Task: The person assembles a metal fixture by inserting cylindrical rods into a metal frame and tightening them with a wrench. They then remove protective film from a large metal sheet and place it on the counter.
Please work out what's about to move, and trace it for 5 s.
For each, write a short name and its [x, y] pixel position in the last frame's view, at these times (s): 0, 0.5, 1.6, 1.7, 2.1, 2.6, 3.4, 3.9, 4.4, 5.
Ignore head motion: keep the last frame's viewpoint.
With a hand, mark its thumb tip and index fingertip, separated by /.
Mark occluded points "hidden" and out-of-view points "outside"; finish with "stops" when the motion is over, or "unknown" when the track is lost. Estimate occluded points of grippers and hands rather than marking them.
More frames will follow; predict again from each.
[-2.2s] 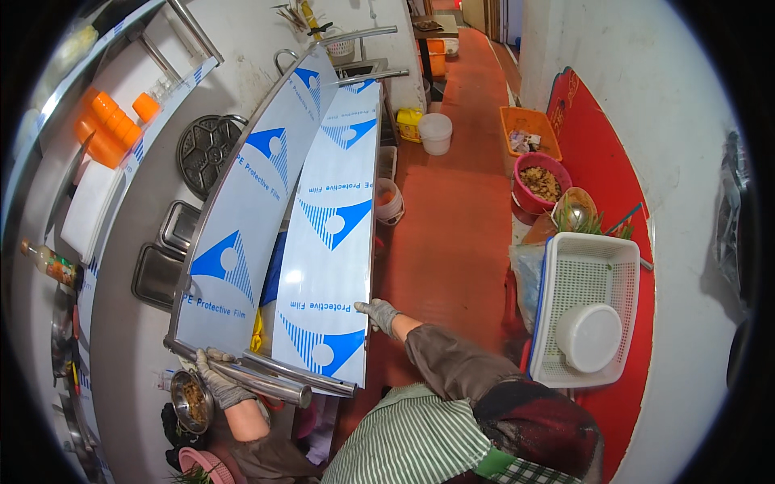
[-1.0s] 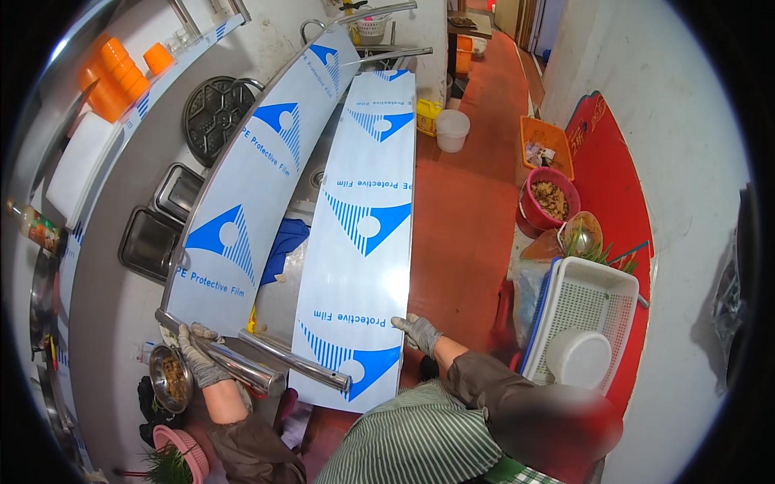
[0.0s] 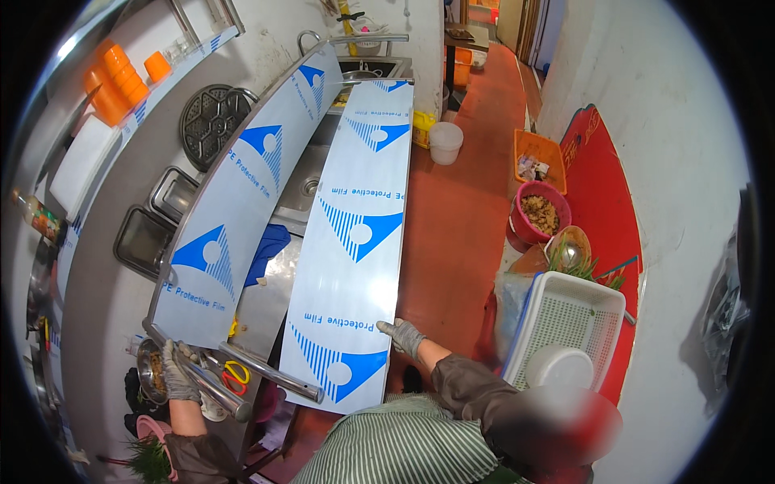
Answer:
long steel shelf panel with blue-printed protective film: [357, 212] [363, 217] [358, 226] [363, 219] [363, 214] [368, 211] [371, 211] [374, 215] [407, 256] [414, 281]
left hand: [168, 337]/[178, 346] [173, 340]/[187, 343] [330, 369]/[320, 357] [339, 326]/[322, 313] [309, 276]/[297, 281] [306, 257]/[292, 260] [314, 254]/[295, 265] [311, 256]/[298, 268] [343, 293]/[339, 309] [322, 355]/[325, 368]
right hand: [377, 322]/[382, 329] [373, 321]/[386, 327] [373, 321]/[383, 325] [370, 324]/[378, 328] [363, 331]/[374, 337] [365, 338]/[369, 340] [365, 344]/[362, 341] [366, 347]/[364, 344] [379, 349]/[379, 348] [372, 316]/[379, 329]

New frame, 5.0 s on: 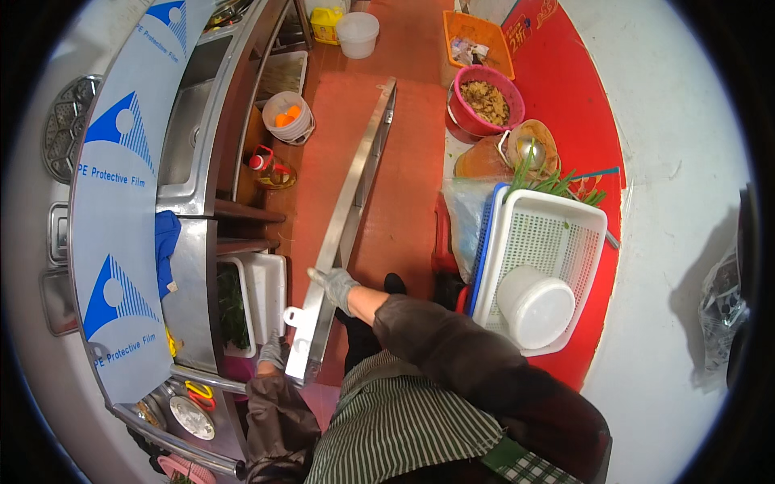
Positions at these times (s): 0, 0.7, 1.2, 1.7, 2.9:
long steel shelf panel with blue-printed protective film: [348, 212] [341, 218] [355, 217] [362, 216] outside
left hand: [274, 325]/[283, 333] [258, 323]/[237, 312] [280, 273]/[253, 271] [273, 144]/[255, 156] [270, 87]/[276, 111]
right hand: [307, 277]/[321, 284] [277, 206]/[285, 227] [332, 181]/[317, 198] [398, 302]/[391, 260] [462, 19]/[472, 3]

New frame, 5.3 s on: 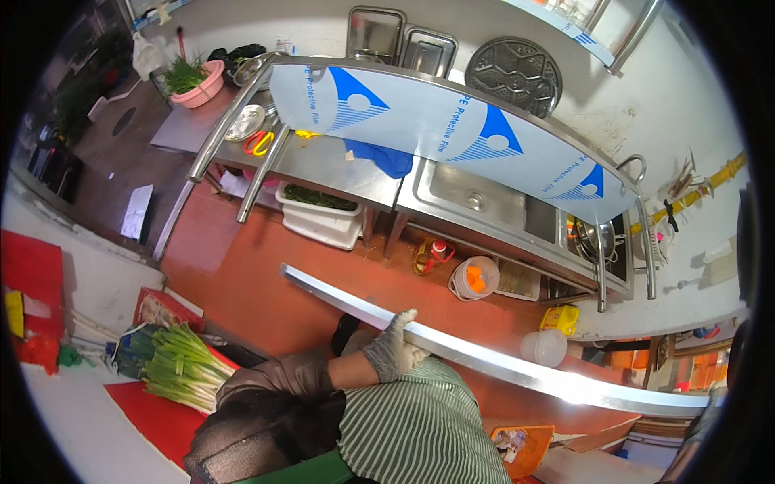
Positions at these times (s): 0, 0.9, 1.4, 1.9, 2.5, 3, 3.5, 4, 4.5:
long steel shelf panel with blue-printed protective film: [496, 363] [455, 312] [420, 300] [461, 327] [479, 357] [475, 356] [431, 285] [445, 279] [459, 271]
left hand: [413, 310]/[415, 324] [329, 372]/[345, 341] [346, 357]/[366, 332] [308, 347]/[328, 330] [337, 308]/[328, 291] [399, 342]/[405, 349] [423, 395]/[432, 345] [417, 387]/[429, 340] [377, 298]/[403, 284]
right hand: [711, 393]/[701, 403] [670, 373]/[658, 372] [624, 372]/[614, 368] [611, 372]/[600, 377] [603, 427]/[589, 433] [553, 479]/[543, 471] [520, 421]/[512, 425] [520, 300]/[516, 315] [570, 315]/[568, 309]

